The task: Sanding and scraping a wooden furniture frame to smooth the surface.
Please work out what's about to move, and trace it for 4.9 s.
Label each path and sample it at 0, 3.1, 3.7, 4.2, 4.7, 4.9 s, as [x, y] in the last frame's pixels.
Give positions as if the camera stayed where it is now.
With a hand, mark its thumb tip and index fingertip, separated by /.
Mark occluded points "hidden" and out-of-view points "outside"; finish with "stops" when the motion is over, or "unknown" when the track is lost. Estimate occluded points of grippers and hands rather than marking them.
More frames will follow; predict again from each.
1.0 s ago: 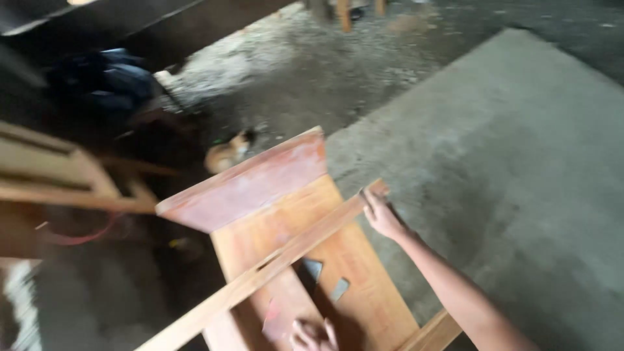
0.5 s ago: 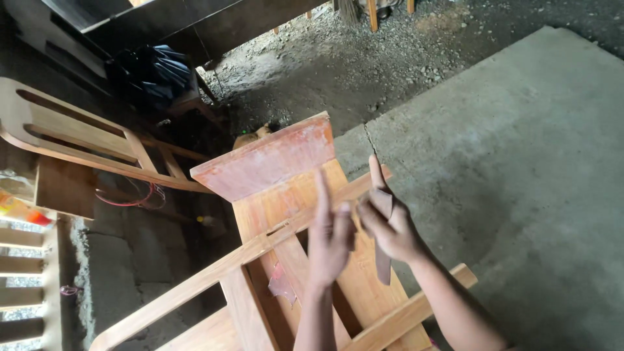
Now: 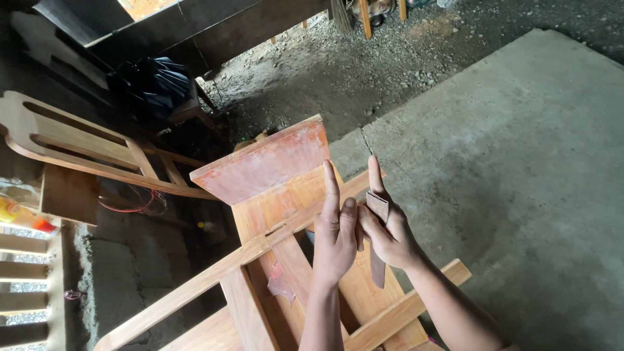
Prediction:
sandpaper strip: [377, 234] [327, 199] [363, 173] [425, 158] [357, 202] [375, 201]
wooden chair-back frame: [250, 317] hidden [248, 285] [251, 286] [247, 291] [246, 289]
right hand: [357, 206]/[365, 158] [294, 234]/[284, 229] [322, 193]/[334, 198] [378, 157]/[388, 160] [316, 200]/[322, 201] [340, 194]/[343, 194]

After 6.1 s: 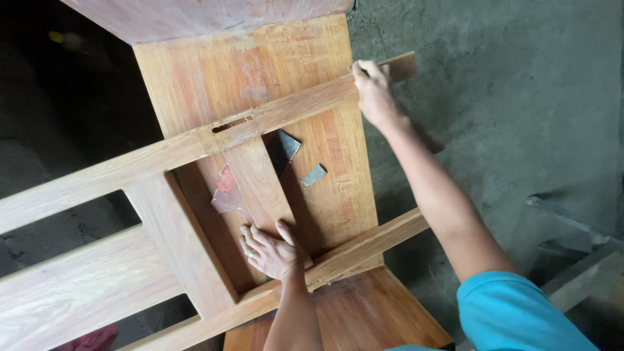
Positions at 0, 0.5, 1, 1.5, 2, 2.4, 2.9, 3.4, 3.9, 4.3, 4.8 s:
sandpaper strip: [408, 119] [426, 112] [437, 118] [436, 113] [466, 91] [450, 83] [381, 114] [491, 86] [388, 114] [461, 105] [439, 101]
right hand: [367, 82]/[353, 64] [385, 61]/[379, 47] [409, 71]/[402, 47] [394, 47]/[394, 56] [414, 53]/[401, 33] [385, 62]/[367, 53] [317, 102]/[298, 89] [440, 55]/[423, 40] [335, 88]/[314, 74] [426, 62]/[414, 34] [400, 59]/[389, 33]

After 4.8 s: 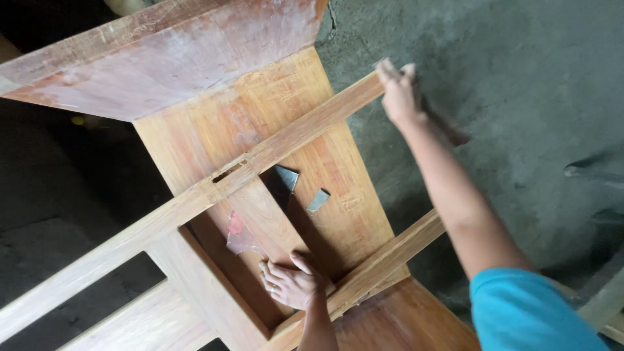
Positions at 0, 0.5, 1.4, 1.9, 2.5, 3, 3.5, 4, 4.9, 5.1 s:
sandpaper strip: [436, 119] [427, 105] [317, 187] [438, 125] [379, 149] [440, 123] [429, 125] [400, 143] [485, 161] [437, 146]
right hand: [392, 85]/[378, 64] [358, 89]/[359, 92] [264, 162]/[254, 145] [386, 74]/[394, 79] [313, 107]/[322, 120] [391, 93]/[379, 70] [361, 82]/[371, 84] [354, 116]/[334, 99] [451, 104]/[443, 83] [414, 118]/[407, 95]

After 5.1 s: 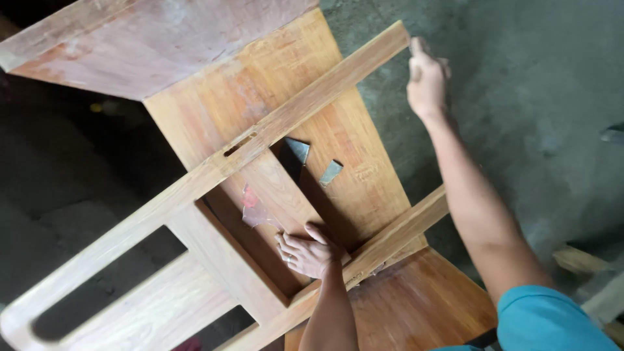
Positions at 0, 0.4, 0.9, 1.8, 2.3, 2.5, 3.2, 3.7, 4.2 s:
sandpaper strip: [447, 98] [359, 137] [354, 126] [343, 170] [346, 164] [346, 164] [343, 165] [336, 166] [333, 180]
wooden chair-back frame: [228, 259] [216, 267] [229, 265] [242, 253] [244, 253] [245, 253] [243, 251] stops
left hand: [307, 225]/[282, 234] [299, 234]/[275, 241] [293, 233]/[269, 231] [271, 243]/[263, 232] [272, 242]/[265, 233] [270, 242]/[266, 233] [271, 241]/[261, 233] stops
right hand: [420, 70]/[411, 43] [279, 98]/[278, 89] [312, 103]/[301, 83] [285, 140]/[267, 123] [271, 133]/[256, 119] [275, 135]/[262, 121] [274, 131]/[255, 117] [291, 131]/[266, 108] [284, 140]/[264, 120]

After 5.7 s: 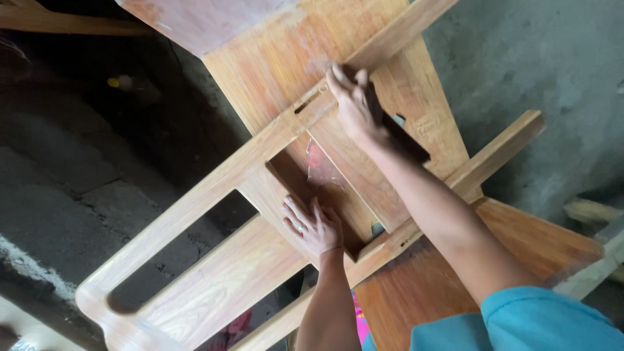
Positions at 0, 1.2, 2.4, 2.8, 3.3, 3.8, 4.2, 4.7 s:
sandpaper strip: [402, 137] [394, 126] [413, 101] [433, 99] [439, 78] [432, 68] [444, 71] [454, 61]
wooden chair-back frame: [291, 214] [286, 215] [291, 214] [294, 214] [303, 214] [306, 209] [305, 209] [302, 213]
left hand: [321, 208]/[314, 197] [320, 209]/[311, 199] [325, 206]/[315, 196] [325, 206]/[317, 195] [330, 200]/[320, 192] stops
right hand: [342, 94]/[330, 73] [342, 90]/[320, 56] [364, 66]/[344, 38] [356, 77]/[326, 56] [349, 71]/[326, 65] [343, 66]/[319, 57] [346, 69]/[321, 62] [341, 49]/[325, 45]

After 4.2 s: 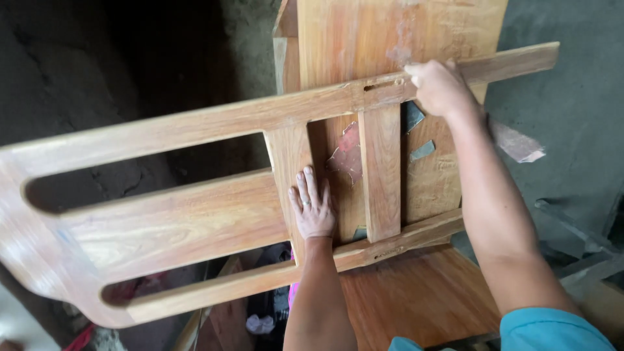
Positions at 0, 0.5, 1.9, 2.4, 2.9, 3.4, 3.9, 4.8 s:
sandpaper strip: [507, 138] [522, 135] [429, 152] [434, 162] [435, 157] [459, 153] [468, 154] [496, 146]
wooden chair-back frame: [296, 191] [293, 194] [285, 187] [281, 185] [282, 189] [281, 185] [283, 184] [286, 189]
left hand: [327, 193]/[323, 177] [324, 193]/[320, 180] [316, 195]/[315, 180] [315, 196]/[311, 181] [312, 199]/[311, 184] [315, 195]/[312, 181] [315, 195]/[315, 180] [319, 192]/[318, 179]
right hand: [425, 86]/[403, 66] [433, 66]/[418, 53] [402, 80]/[398, 57] [409, 75]/[407, 70] [413, 92]/[415, 60] [435, 91]/[432, 48] [448, 90]/[444, 51] [436, 81]/[420, 60]

